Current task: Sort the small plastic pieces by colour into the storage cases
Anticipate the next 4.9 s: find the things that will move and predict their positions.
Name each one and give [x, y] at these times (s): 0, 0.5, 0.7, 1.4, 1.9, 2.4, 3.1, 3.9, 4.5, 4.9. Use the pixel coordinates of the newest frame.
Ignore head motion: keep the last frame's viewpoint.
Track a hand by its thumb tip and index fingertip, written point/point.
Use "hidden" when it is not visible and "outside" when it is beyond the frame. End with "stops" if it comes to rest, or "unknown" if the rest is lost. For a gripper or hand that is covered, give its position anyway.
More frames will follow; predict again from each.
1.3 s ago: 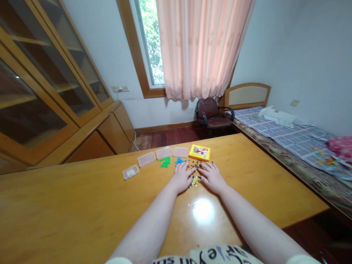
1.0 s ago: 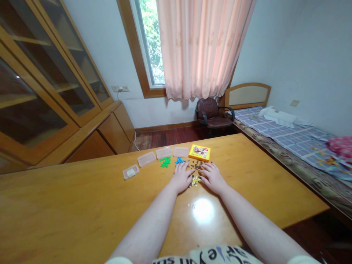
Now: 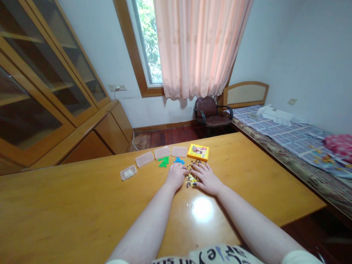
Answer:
right hand: [194, 183]/[191, 171] [196, 180]/[192, 171] [195, 179]/[193, 169] [196, 177]/[194, 169] [193, 186]/[189, 175] [194, 184]/[190, 176] [194, 186]/[190, 178] [195, 187]/[191, 181] [194, 186]/[190, 177] [194, 187]/[190, 177]

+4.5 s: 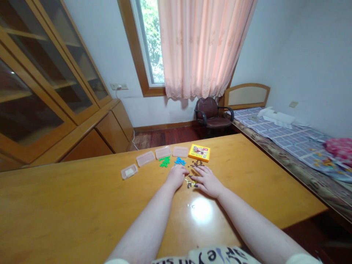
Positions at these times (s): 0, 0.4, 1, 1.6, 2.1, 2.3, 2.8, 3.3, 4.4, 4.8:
right hand: [195, 186]/[191, 178] [194, 187]/[190, 177] [198, 179]/[195, 175] [194, 189]/[190, 179] [194, 190]/[190, 180] [195, 186]/[191, 176] [195, 189]/[190, 180] [195, 188]/[191, 179] [199, 176]/[196, 173] [199, 177]/[196, 171]

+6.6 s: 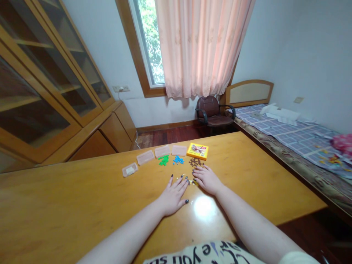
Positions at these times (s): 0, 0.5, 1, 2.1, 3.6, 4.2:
left hand: [188, 201]/[191, 183] [190, 187]/[192, 174] [188, 196]/[191, 183] [182, 185]/[184, 176] [184, 178]/[183, 168] [183, 177]/[184, 172]
right hand: [195, 179]/[192, 176] [197, 188]/[193, 184] [196, 192]/[191, 185] [196, 184]/[192, 177] [198, 173]/[197, 166] [192, 177]/[191, 167]

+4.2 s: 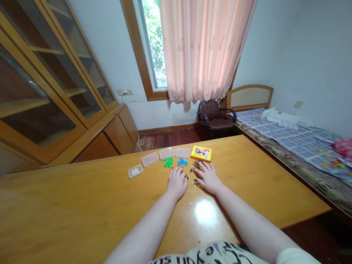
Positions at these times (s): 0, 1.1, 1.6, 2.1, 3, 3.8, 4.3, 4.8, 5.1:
small yellow and white plastic pieces: [195, 185] [195, 185] [205, 180] [205, 178] hidden hidden [162, 179] stops
left hand: [187, 179]/[188, 174] [197, 178]/[199, 170] [201, 180]/[203, 172] [203, 179]/[200, 167] [154, 194]/[156, 182] [147, 183]/[143, 173] [148, 182]/[147, 173] [155, 184]/[157, 175] [158, 188]/[161, 176]
right hand: [196, 179]/[195, 169] [203, 175]/[201, 171] [212, 168]/[207, 171] [216, 165]/[211, 165] [182, 188]/[185, 173] [158, 178]/[157, 169] [168, 174]/[167, 172] [169, 172]/[167, 172] [169, 171]/[168, 172]

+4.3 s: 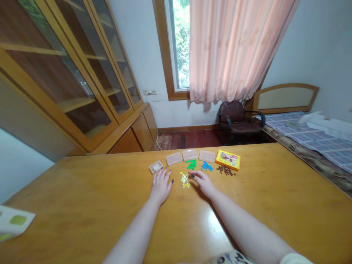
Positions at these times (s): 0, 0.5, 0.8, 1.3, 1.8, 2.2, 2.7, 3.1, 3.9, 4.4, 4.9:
small yellow and white plastic pieces: [185, 180] [185, 180] [184, 180] [182, 175] [174, 169] stops
left hand: [171, 180]/[170, 171] [178, 184]/[180, 175] [181, 188]/[183, 176] [193, 197]/[194, 180] [174, 173]/[174, 165] [173, 174]/[173, 166] [171, 177]/[170, 169] [170, 178]/[169, 169] [168, 182]/[171, 175] stops
right hand: [192, 177]/[190, 174] [193, 175]/[191, 174] [193, 173]/[191, 174] [204, 168]/[202, 169] [202, 168]/[200, 170] stops

